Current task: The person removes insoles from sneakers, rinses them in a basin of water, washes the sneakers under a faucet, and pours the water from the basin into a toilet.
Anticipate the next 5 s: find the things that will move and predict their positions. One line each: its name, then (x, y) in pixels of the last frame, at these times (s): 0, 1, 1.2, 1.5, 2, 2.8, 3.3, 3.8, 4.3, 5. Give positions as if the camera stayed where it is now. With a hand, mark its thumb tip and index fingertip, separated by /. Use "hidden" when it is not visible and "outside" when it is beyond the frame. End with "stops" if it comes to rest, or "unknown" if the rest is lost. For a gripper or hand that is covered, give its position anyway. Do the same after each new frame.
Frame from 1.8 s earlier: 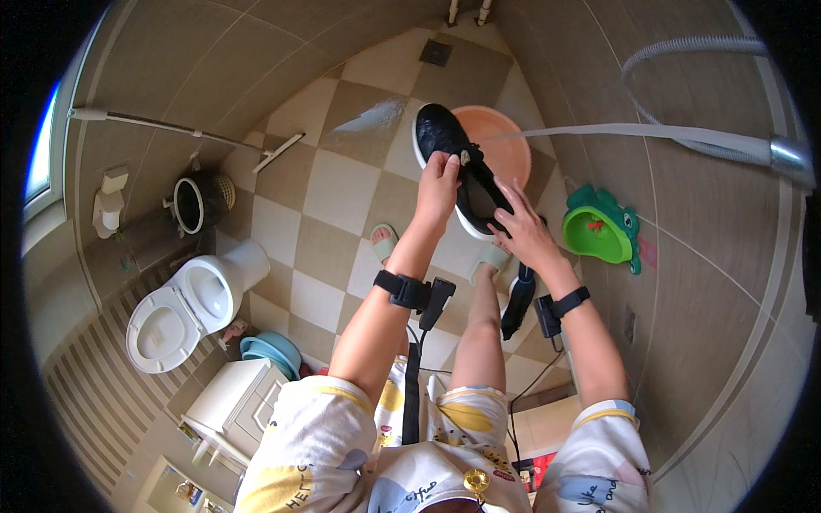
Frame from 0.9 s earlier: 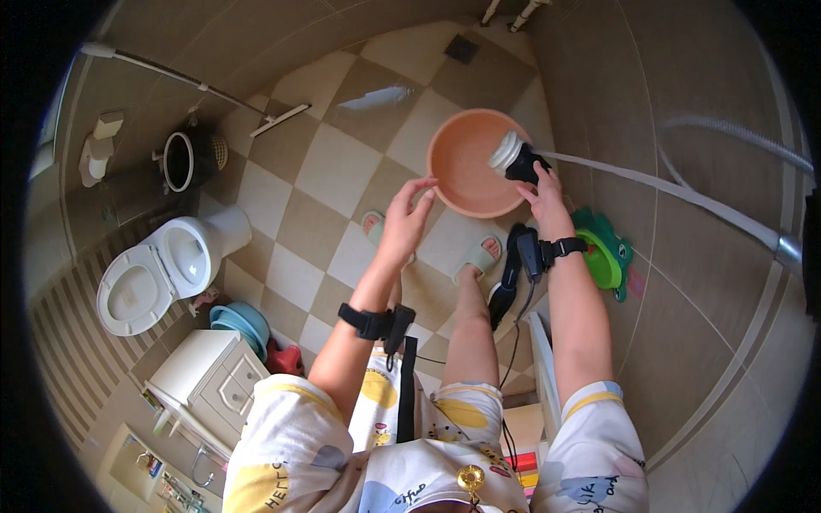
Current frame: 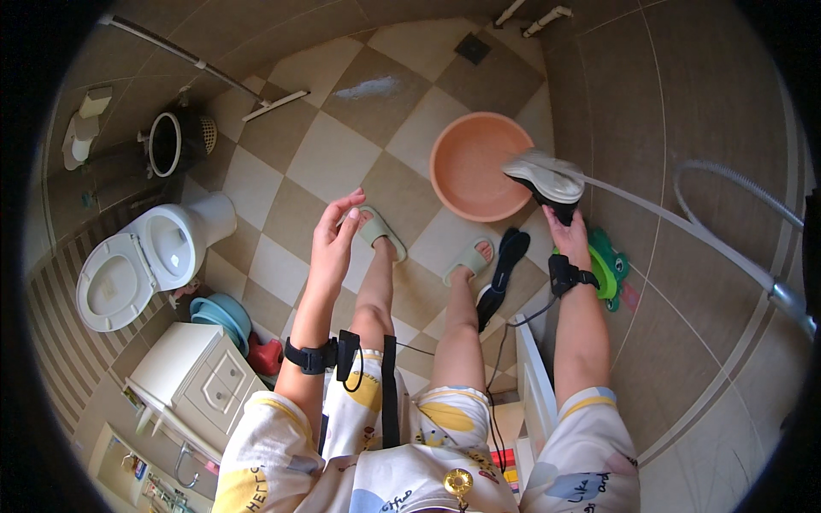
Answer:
black sneaker with white sole: (546, 182) (546, 164) (547, 162) (548, 164) (540, 171) (533, 165) (532, 169) (542, 176) (566, 192) (553, 146)
left hand: (357, 209)/(363, 197) (358, 215)/(365, 203) (358, 215)/(365, 204) (358, 215)/(366, 203) (358, 216)/(365, 204) (461, 181)/(460, 173) (487, 160)/(489, 150) (487, 177)/(486, 169) (504, 181)/(499, 175) (563, 158)/(548, 164)
right hand: (574, 204)/(563, 198) (582, 191)/(574, 178) (582, 191)/(574, 178) (583, 191)/(575, 179) (563, 174)/(559, 169) (559, 216)/(560, 202) (579, 220)/(574, 215) (590, 235)/(585, 231) (607, 252)/(604, 245) (588, 210)/(610, 192)

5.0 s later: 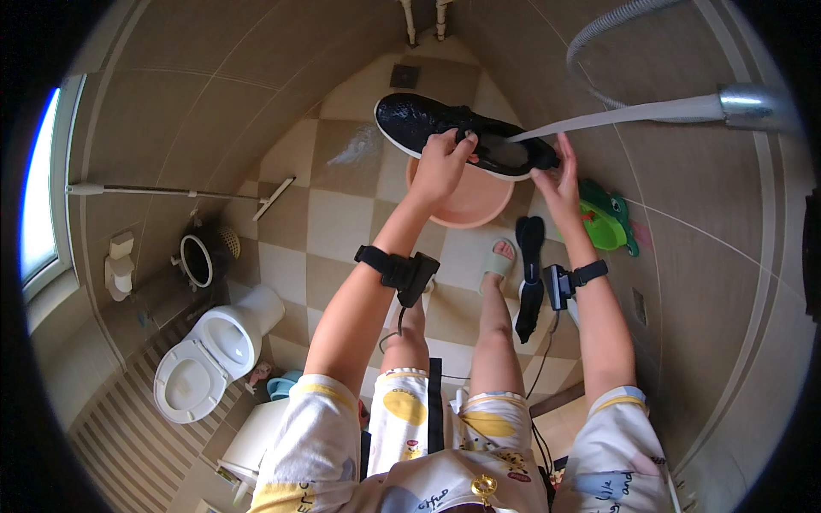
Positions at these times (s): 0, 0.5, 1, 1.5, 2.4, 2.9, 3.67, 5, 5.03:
black sneaker with white sole: (464, 132) (477, 144) (458, 142) (457, 161) (398, 140) (443, 163) (476, 155) (458, 155) (448, 155)
left hand: (475, 138)/(469, 151) (502, 156)/(493, 169) (462, 144)/(465, 150) (463, 151)/(460, 165) (482, 158)/(471, 162) (449, 152)/(439, 163) (467, 154)/(461, 167) (457, 161)/(456, 175) (450, 159)/(450, 173)
right hand: (535, 170)/(548, 141) (561, 156)/(549, 148) (527, 148)/(520, 145) (521, 173)/(516, 168) (459, 185)/(433, 192) (512, 171)/(494, 171) (547, 153)/(538, 151) (533, 154)/(521, 151) (526, 153)/(517, 150)

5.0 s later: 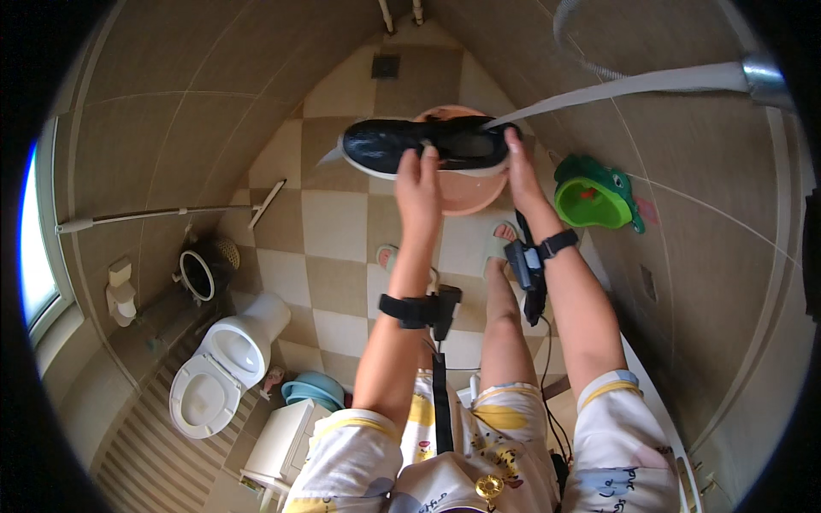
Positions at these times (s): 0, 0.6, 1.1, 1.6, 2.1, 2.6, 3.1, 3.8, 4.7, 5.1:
black sneaker with white sole: (430, 144) (425, 151) (380, 130) (376, 132) (435, 151) (430, 137) (443, 142) (375, 114) (475, 144) (479, 143)
left hand: (431, 149)/(433, 164) (442, 151)/(436, 165) (466, 146)/(458, 145) (459, 151)/(453, 145) (428, 150)/(422, 164) (433, 137)/(425, 151) (454, 146)/(442, 156) (465, 146)/(460, 140) (497, 153)/(498, 142) (494, 142)/(496, 132)
right hand: (513, 133)/(504, 130) (511, 143)/(496, 142) (452, 168)/(427, 169) (440, 169)/(410, 179) (513, 130)/(506, 133) (515, 126)/(504, 128) (537, 134)/(516, 136) (444, 163)/(423, 164) (515, 200)/(523, 194) (522, 191)/(535, 181)

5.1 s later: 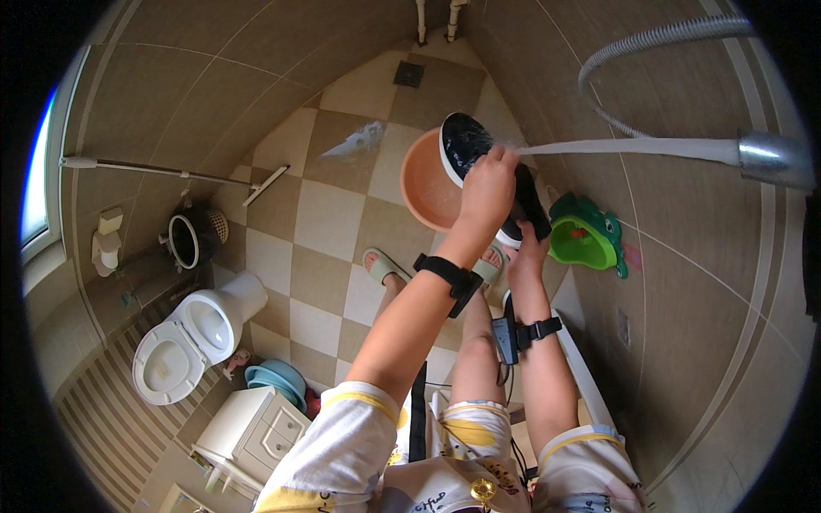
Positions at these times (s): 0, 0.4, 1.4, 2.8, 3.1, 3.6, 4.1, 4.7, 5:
black sneaker with white sole: (490, 169) (488, 169) (460, 152) (460, 180) (471, 176) (476, 183) (405, 155) (428, 104) (432, 92)
left hand: (506, 172)/(509, 163) (505, 185)/(509, 180) (465, 146)/(455, 143) (458, 166)/(456, 161) (453, 163)/(454, 161) (437, 168)/(434, 162) (463, 183)/(455, 174) (490, 170)/(481, 158) (502, 170)/(489, 156)
right hand: (521, 222)/(534, 215) (521, 224)/(531, 218) (519, 172)/(520, 167) unknown

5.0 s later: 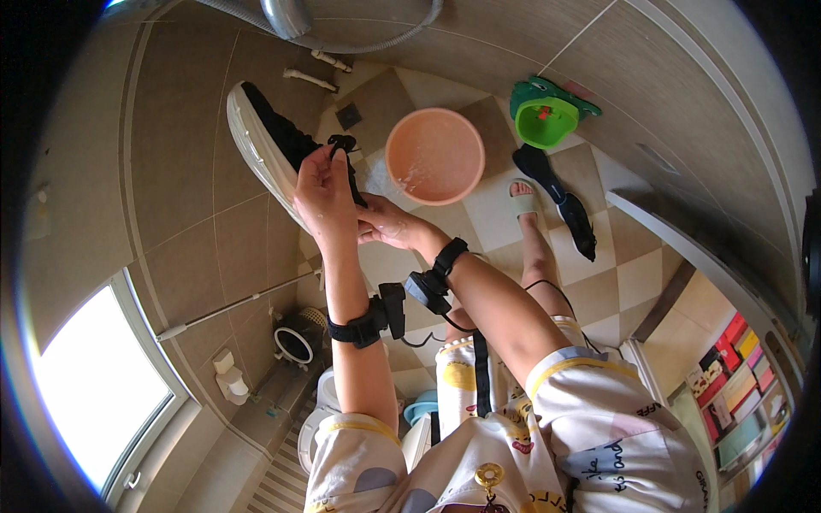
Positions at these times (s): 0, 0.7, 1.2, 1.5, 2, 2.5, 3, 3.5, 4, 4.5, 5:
black sneaker with white sole: (285, 154) (279, 159) (277, 167) (278, 171) (274, 157) (315, 212) (294, 209) (307, 193) (309, 201) (299, 198) (299, 210)
left hand: (339, 154)/(333, 152) (339, 154)/(333, 153) (337, 160)/(332, 158) (336, 164)/(331, 161) (334, 159)/(329, 155) (289, 220)/(261, 212) (312, 246)/(294, 233) (320, 275)/(271, 241) (318, 283)/(274, 245) (309, 281)/(267, 244) (309, 279)/(266, 247)
right hand: (351, 206)/(340, 204) (348, 206)/(336, 212) (348, 210)/(337, 218) (350, 212)/(339, 219) (350, 206)/(343, 211) (352, 233)/(367, 218) (349, 235)/(359, 218) (345, 178)/(321, 174) (333, 189)/(317, 198) (322, 185)/(308, 198) (369, 174)/(345, 162)

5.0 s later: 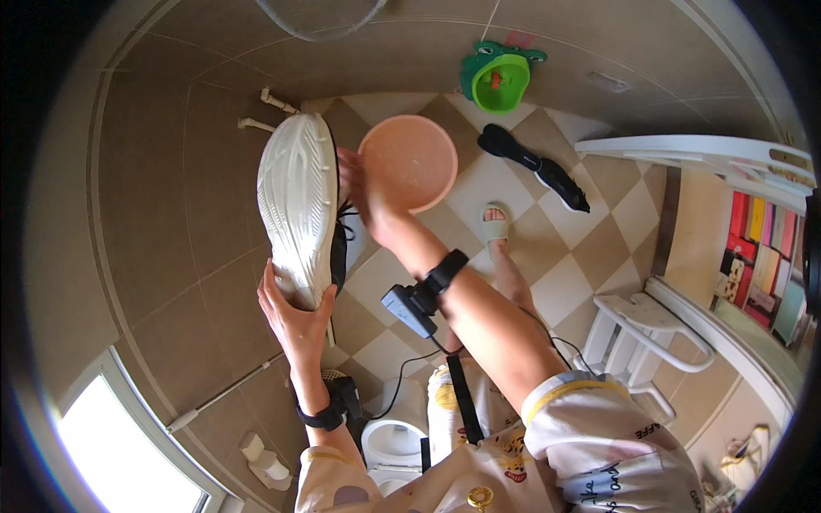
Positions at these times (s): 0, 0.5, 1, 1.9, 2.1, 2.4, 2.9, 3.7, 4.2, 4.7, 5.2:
black sneaker with white sole: (301, 208) (379, 180) (377, 139) (350, 142) (345, 148) (349, 165) (341, 170) (340, 154) (320, 166) (316, 176) (348, 180)
left hand: (329, 289)/(270, 260) (362, 271)/(316, 228) (373, 231)/(315, 188) (371, 219)/(310, 190) (369, 220)/(307, 194) (356, 211)/(325, 202) (328, 205)/(350, 198) unknown
right hand: (371, 147)/(338, 154) (418, 91)/(388, 119) (488, 35)/(429, 54) (604, 36)/(543, 4) (538, 65)/(486, 59) (419, 168)/(405, 179) (371, 196)/(398, 215) (358, 172)/(361, 210) (386, 186)/(391, 207) (406, 163)/(411, 167) (430, 165)/(432, 163)

